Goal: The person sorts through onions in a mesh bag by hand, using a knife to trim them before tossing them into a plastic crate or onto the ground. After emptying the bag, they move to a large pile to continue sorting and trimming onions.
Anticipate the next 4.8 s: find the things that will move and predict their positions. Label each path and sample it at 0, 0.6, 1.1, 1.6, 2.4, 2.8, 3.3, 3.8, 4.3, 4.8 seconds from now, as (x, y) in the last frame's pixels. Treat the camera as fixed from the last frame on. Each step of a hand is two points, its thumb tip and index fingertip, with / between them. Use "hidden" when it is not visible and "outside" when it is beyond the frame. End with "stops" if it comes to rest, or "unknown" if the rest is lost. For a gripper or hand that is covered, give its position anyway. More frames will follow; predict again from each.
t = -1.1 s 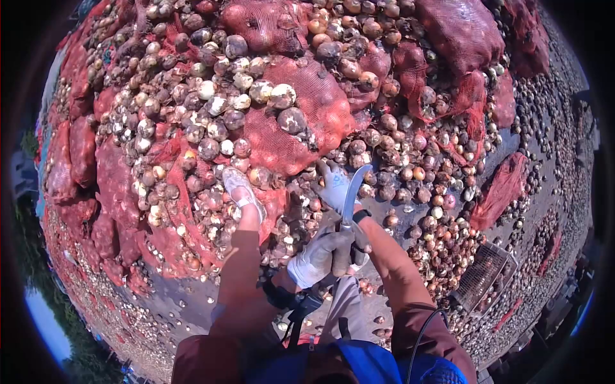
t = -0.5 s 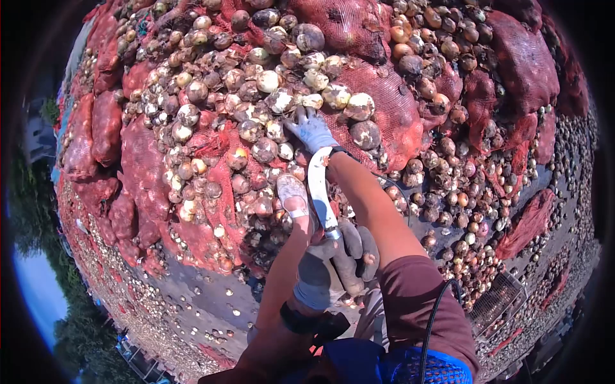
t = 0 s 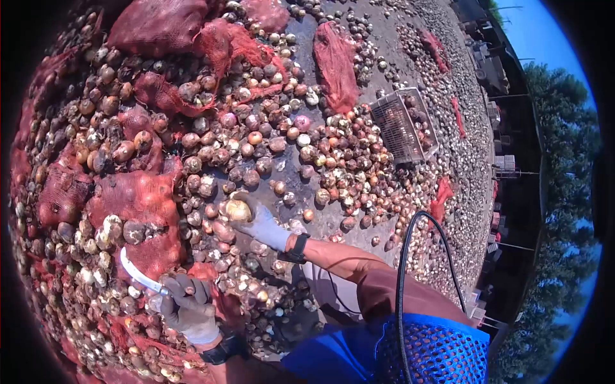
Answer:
curved knife: (142, 276) (221, 226) (179, 259) (105, 320) (98, 321) (100, 319) (104, 309) (113, 307) (159, 262) (298, 214)
brownish yellow onion: (237, 209) (437, 121) hidden hidden hidden hidden hidden hidden hidden hidden
large white onion with dirty skin: (111, 228) (111, 228) (111, 228) (101, 243) (99, 237) (103, 240) (108, 234) (121, 229) (227, 209) (444, 145)
left hand: (163, 296)/(179, 294) (235, 246)/(248, 246) (199, 285)/(221, 284) (118, 338)/(131, 336) (105, 335)/(121, 333) (106, 335)/(123, 332) (112, 325)/(129, 324) (129, 326)/(139, 322) (179, 282)/(194, 284) (302, 230)/(313, 238)
right hand: (233, 224)/(237, 197) (431, 127)/(439, 120) (230, 255)/(219, 243) (111, 251)/(95, 249) (107, 247)/(92, 234) (119, 252)/(101, 248) (98, 236)/(86, 230) (102, 223)/(103, 231) (228, 188)/(219, 190) (461, 148)/(448, 144)

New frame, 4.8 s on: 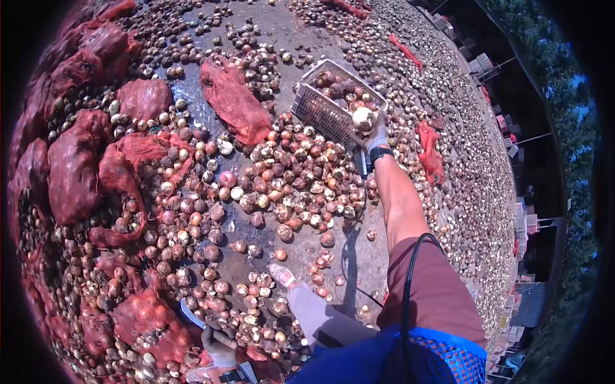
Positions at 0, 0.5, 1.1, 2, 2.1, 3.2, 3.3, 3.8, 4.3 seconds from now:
curved knife: (193, 317) (190, 342) outside outside outside outside outside outside outside
left hand: (203, 326)/(214, 329) (204, 352)/(216, 350) outside outside outside outside stops
right hand: (381, 113)/(364, 116) (275, 260)/(274, 251) (177, 335)/(169, 323) outside outside outside outside outside outside

